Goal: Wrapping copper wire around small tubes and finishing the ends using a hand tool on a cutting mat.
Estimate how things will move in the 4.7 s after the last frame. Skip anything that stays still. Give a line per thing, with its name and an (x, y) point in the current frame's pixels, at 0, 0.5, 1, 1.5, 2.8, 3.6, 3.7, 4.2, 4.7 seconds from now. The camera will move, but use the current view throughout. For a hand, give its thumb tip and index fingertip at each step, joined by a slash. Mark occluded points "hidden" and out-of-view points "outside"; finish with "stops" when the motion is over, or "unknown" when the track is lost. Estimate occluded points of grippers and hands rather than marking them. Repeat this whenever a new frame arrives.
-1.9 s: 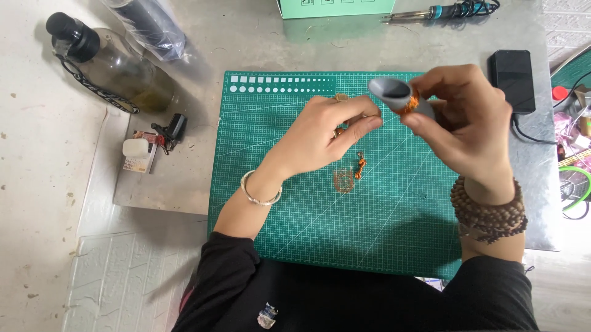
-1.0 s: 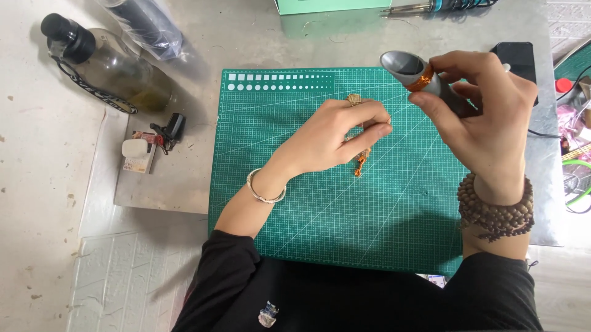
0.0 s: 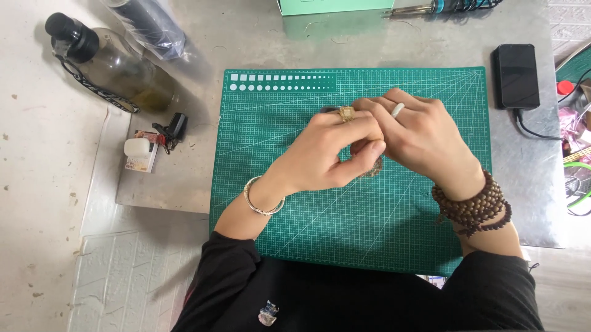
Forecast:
gray tube with copper wire bands: (416, 100) (437, 104) (413, 158) (414, 103) (411, 102) (437, 108) (445, 107) (425, 163) (445, 140)
loose coil of thin copper wire: (373, 168) (350, 172) (343, 143) (370, 167) hidden hidden hidden hidden hidden
left hand: (382, 144)/(369, 157) (376, 140)/(366, 150) (367, 114)/(354, 131) (392, 140)/(385, 148) (401, 158)/(401, 157) (402, 165)/(400, 165) (398, 164)/(395, 165) (382, 125)/(376, 132) (390, 130)/(384, 140)
right hand: (368, 110)/(363, 108) (431, 117)/(441, 83) (411, 180)/(401, 153) (399, 119)/(411, 91) (392, 117)/(410, 81) (422, 131)/(426, 96) (436, 128)/(436, 94) (426, 185)/(411, 165) (441, 160)/(423, 140)

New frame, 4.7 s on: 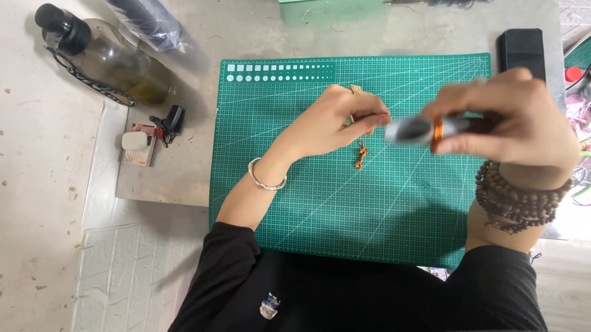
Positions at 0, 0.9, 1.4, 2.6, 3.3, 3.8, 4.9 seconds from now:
gray tube with copper wire bands: (445, 130) (383, 91) (415, 82) (433, 104) (411, 74) (398, 130) (438, 93)
loose coil of thin copper wire: hidden hidden hidden (366, 131) (363, 146) hidden (367, 126)
left hand: (389, 120)/(383, 130) (397, 146)/(399, 143) (384, 144)/(387, 148) (380, 112)/(387, 115) (385, 119)/(380, 125) (376, 102)/(368, 107) (384, 108)/(383, 118)
right hand: (441, 151)/(423, 130) (367, 90)/(382, 80) (400, 99)/(400, 68) (421, 128)/(410, 94) (399, 88)/(405, 66) (391, 145)/(394, 135) (435, 108)/(416, 89)

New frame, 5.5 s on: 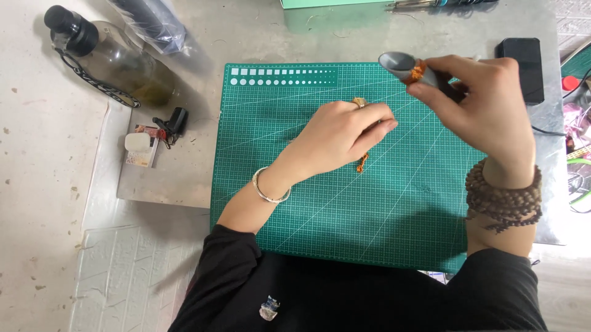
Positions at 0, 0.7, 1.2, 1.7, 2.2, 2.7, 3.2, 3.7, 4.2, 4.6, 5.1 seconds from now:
gray tube with copper wire bands: (425, 76) (418, 79) (397, 131) (404, 137) (417, 103) (403, 128) (414, 115) (403, 110) (423, 86) (423, 84) (419, 92)
loose coil of thin copper wire: hidden hidden hidden hidden hidden (354, 116) (356, 109) (364, 120) (371, 133) (386, 130) (379, 159)
left hand: (391, 126)/(387, 130) (389, 128)/(380, 138) (375, 106)/(366, 116) (373, 96)/(358, 111) (383, 113)/(384, 118) (375, 116)/(361, 123) (373, 116)/(367, 119) (379, 122)/(365, 128) (385, 127)/(376, 135) (387, 128)/(392, 131) (389, 145)/(382, 160)
right hand: (411, 86)/(420, 69) (408, 90)/(416, 75) (390, 144)/(395, 137) (401, 155)/(390, 138) (405, 117)/(407, 95) (396, 143)/(400, 131) (404, 133)/(394, 101) (394, 120)/(403, 105) (414, 95)/(410, 73) (411, 92)/(412, 70) (405, 100)/(407, 76)

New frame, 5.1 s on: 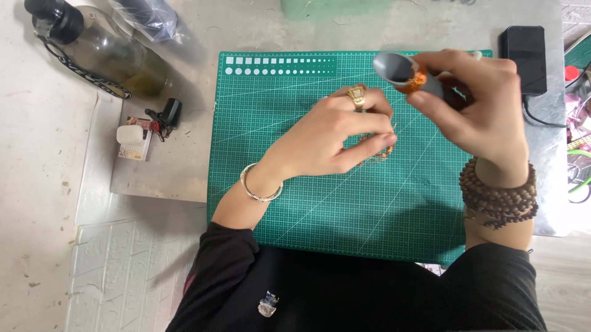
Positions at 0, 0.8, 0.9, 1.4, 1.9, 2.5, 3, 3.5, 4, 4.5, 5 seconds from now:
gray tube with copper wire bands: (423, 82) (421, 95) (421, 105) (389, 119) (402, 91) (434, 141) (429, 67) (403, 124) (435, 64) (401, 67) (430, 61)
loose coil of thin copper wire: (380, 153) (373, 119) (376, 118) (365, 118) (360, 119) (385, 112) (376, 112) (347, 96) (385, 122) (400, 142) (381, 119)
left hand: (392, 139)/(383, 154) (376, 112)/(376, 119) (378, 114)/(372, 122) (376, 127)/(369, 130) (380, 124)/(373, 132) (377, 110)/(370, 117) (381, 117)/(376, 123) (372, 92)/(367, 98) (385, 124)/(382, 129) (391, 150)/(383, 159) (366, 127)/(361, 134)
right hand: (408, 91)/(410, 65) (428, 92)/(426, 73) (433, 107)/(424, 90) (391, 136)/(378, 121) (393, 105)/(408, 76) (438, 156)/(426, 129) (415, 73)/(433, 49) (396, 139)/(392, 118) (425, 72)/(436, 45) (387, 75)/(401, 43) (425, 68)/(448, 47)

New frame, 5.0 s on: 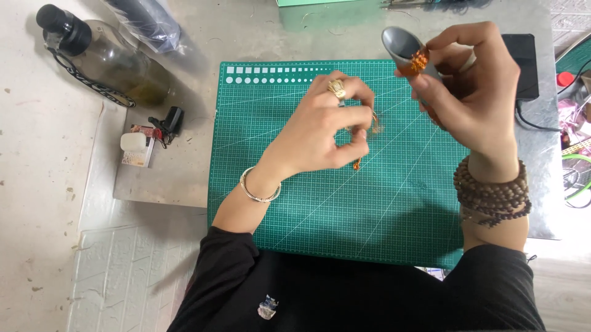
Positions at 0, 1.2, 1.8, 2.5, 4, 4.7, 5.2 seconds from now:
gray tube with copper wire bands: (419, 67) (404, 161) (428, 99) (425, 66) (418, 134) (407, 142) (407, 91)
loose coil of thin copper wire: (375, 123) (372, 110) (370, 104) (369, 97) (374, 85) (371, 96) (376, 99)
left hand: (361, 131)/(356, 138) (368, 105)/(366, 111) (376, 124)/(375, 123) (375, 116)/(374, 113) (380, 112)/(379, 112) (377, 114)/(371, 115) (366, 94)/(375, 72)
right hand: (415, 74)/(436, 54) (410, 180)/(388, 159) (432, 112)/(425, 92) (417, 85)/(419, 64) (417, 160)/(404, 131) (406, 168)/(389, 142) (400, 107)/(406, 99)

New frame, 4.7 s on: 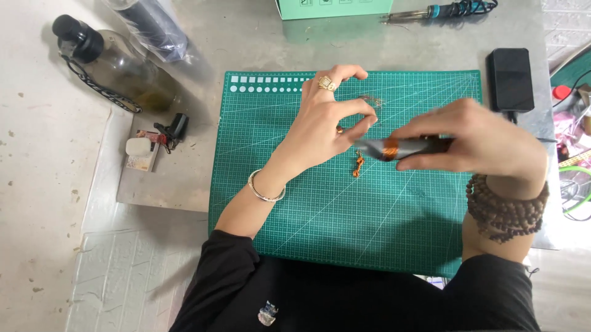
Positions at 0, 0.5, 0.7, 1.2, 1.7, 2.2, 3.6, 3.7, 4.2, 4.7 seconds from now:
gray tube with copper wire bands: (404, 148) (404, 98) (406, 88) (401, 149) (367, 116) (350, 165) (361, 190) (360, 167) (362, 183) (369, 165)
loose coil of thin copper wire: (369, 102) (375, 105) (344, 139) hidden hidden hidden hidden hidden hidden hidden
left hand: (375, 120)/(370, 121) (364, 101)/(373, 79) (369, 109)/(366, 59) (373, 112)/(364, 130) (340, 146)/(329, 160) (332, 154)/(326, 157) (332, 160)/(329, 162) (334, 168)/(331, 169) (326, 172)/(328, 173) (334, 167)/(340, 169)
right hand: (403, 172)/(387, 147) (398, 114)/(404, 106) (405, 103)/(408, 102) (409, 161)/(397, 167) (363, 130)/(369, 116) (344, 173)/(349, 171) (359, 199)/(358, 192) (356, 176)/(366, 168) (358, 193)/(361, 191) (374, 174)/(368, 180)

